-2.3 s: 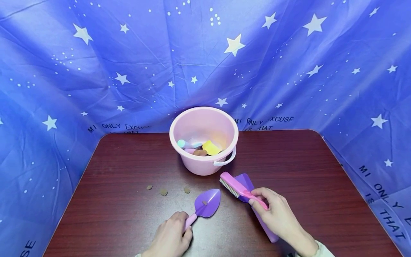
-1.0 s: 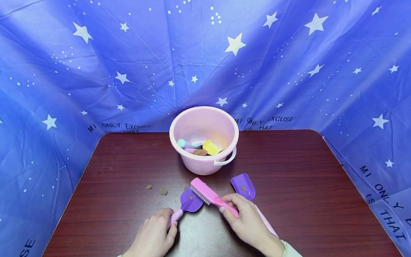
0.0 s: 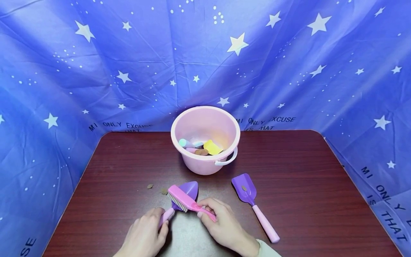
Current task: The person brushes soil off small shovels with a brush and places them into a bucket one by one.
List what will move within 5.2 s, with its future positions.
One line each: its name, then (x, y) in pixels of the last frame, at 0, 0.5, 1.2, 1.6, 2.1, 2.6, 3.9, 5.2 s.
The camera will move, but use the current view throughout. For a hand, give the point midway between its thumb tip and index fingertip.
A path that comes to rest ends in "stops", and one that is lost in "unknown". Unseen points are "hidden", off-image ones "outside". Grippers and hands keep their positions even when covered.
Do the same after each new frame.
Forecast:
purple pointed shovel with pink handle: (180, 201) (177, 204) (173, 205) (172, 206) (171, 206) (170, 208) (165, 208) (163, 207)
pink brush: (188, 201) (186, 203) (187, 200) (192, 195) (189, 191) (178, 204) (184, 195) (179, 200)
left hand: (170, 222) (167, 224) (163, 227) (161, 227) (161, 227) (161, 227) (155, 230) (153, 228)
right hand: (202, 213) (200, 213) (200, 211) (205, 205) (202, 202) (193, 214) (197, 205) (193, 210)

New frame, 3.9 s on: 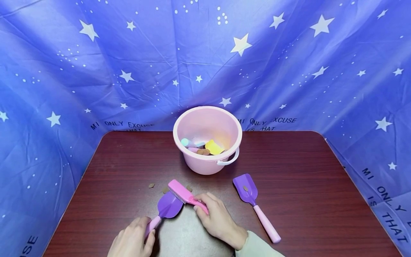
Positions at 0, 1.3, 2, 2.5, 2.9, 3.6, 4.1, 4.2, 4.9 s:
purple pointed shovel with pink handle: (167, 208) (165, 206) (164, 207) (163, 206) (161, 203) (160, 196) (163, 195) (164, 197) (165, 200)
pink brush: (186, 195) (181, 199) (186, 193) (192, 186) (193, 185) (191, 195) (183, 209) (181, 211) (189, 200)
left hand: (156, 229) (154, 227) (153, 229) (150, 228) (149, 226) (149, 222) (152, 222) (153, 222) (153, 226)
right hand: (199, 205) (195, 209) (200, 202) (205, 196) (208, 195) (203, 206) (196, 217) (195, 219) (201, 209)

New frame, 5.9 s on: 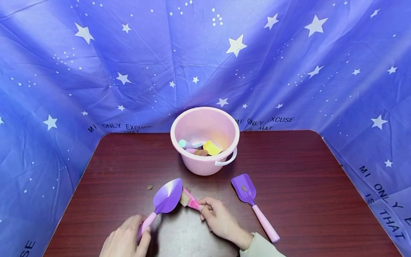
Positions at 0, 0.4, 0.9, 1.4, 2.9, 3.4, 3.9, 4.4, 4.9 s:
purple pointed shovel with pink handle: (164, 201) (166, 201) (166, 202) (167, 205) (154, 192) (148, 174) (151, 159) (163, 147) (176, 142)
pink brush: (189, 200) (182, 212) (186, 206) (191, 199) (210, 193) (215, 193) (222, 191) (227, 189) (236, 185)
left hand: (151, 228) (154, 228) (154, 229) (153, 232) (140, 219) (135, 201) (135, 186) (146, 172) (158, 165)
right hand: (202, 209) (195, 219) (198, 213) (205, 207) (227, 206) (233, 205) (243, 204) (248, 202) (256, 197)

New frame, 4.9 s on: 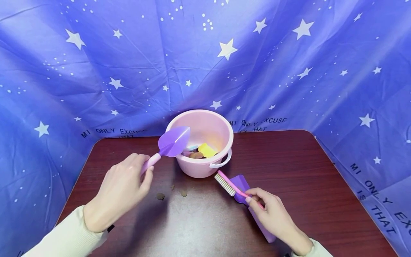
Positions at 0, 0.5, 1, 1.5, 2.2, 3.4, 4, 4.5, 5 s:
purple pointed shovel with pink handle: (170, 146) (175, 139) (184, 136) (192, 138) (198, 145) (194, 146) stops
pink brush: (231, 186) (236, 184) (238, 183) (238, 183) (240, 183) (247, 183) (249, 182) (253, 181) (258, 181)
left hand: (153, 169) (158, 158) (173, 144) (187, 142) (199, 142) (188, 142) (183, 149) (179, 161) (183, 175)
right hand: (251, 198) (256, 196) (258, 195) (259, 195) (261, 195) (266, 195) (269, 194) (273, 192) (276, 192)

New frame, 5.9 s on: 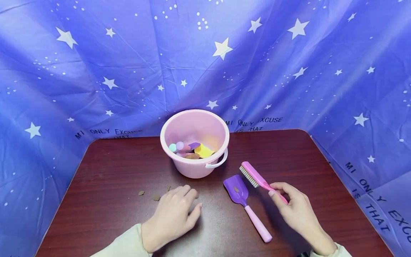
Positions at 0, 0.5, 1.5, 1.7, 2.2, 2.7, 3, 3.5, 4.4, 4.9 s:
pink brush: (259, 179) (261, 179) (266, 179) stops
left hand: (202, 203) (213, 212) (232, 228) (234, 228) (241, 226) (260, 225) (265, 229) (263, 234) (248, 235) (238, 228)
right hand: (277, 191) (280, 191) stops

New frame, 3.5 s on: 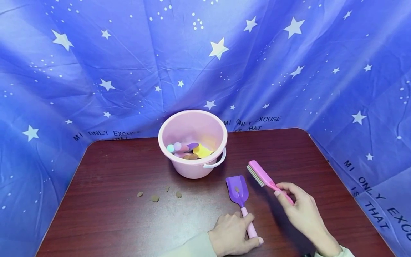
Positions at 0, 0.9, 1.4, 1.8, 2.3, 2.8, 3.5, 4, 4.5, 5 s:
pink brush: (266, 178) (264, 179) (264, 179) (264, 179) (262, 179) (259, 180) (248, 183) (236, 188) (225, 194) (211, 199)
purple square shovel with pink handle: (240, 199) (239, 199) (240, 200) (240, 201) (239, 203) (236, 204) (225, 204) (215, 201) (205, 202) (199, 204)
left hand: (262, 233) (247, 234) (237, 228) (230, 228) (226, 225) (223, 224) (211, 226) (201, 222) (192, 224) (187, 226)
right hand: (282, 191) (281, 191) (280, 191) (280, 191) (278, 192) (276, 192) (265, 195) (253, 200) (240, 205) (227, 211)

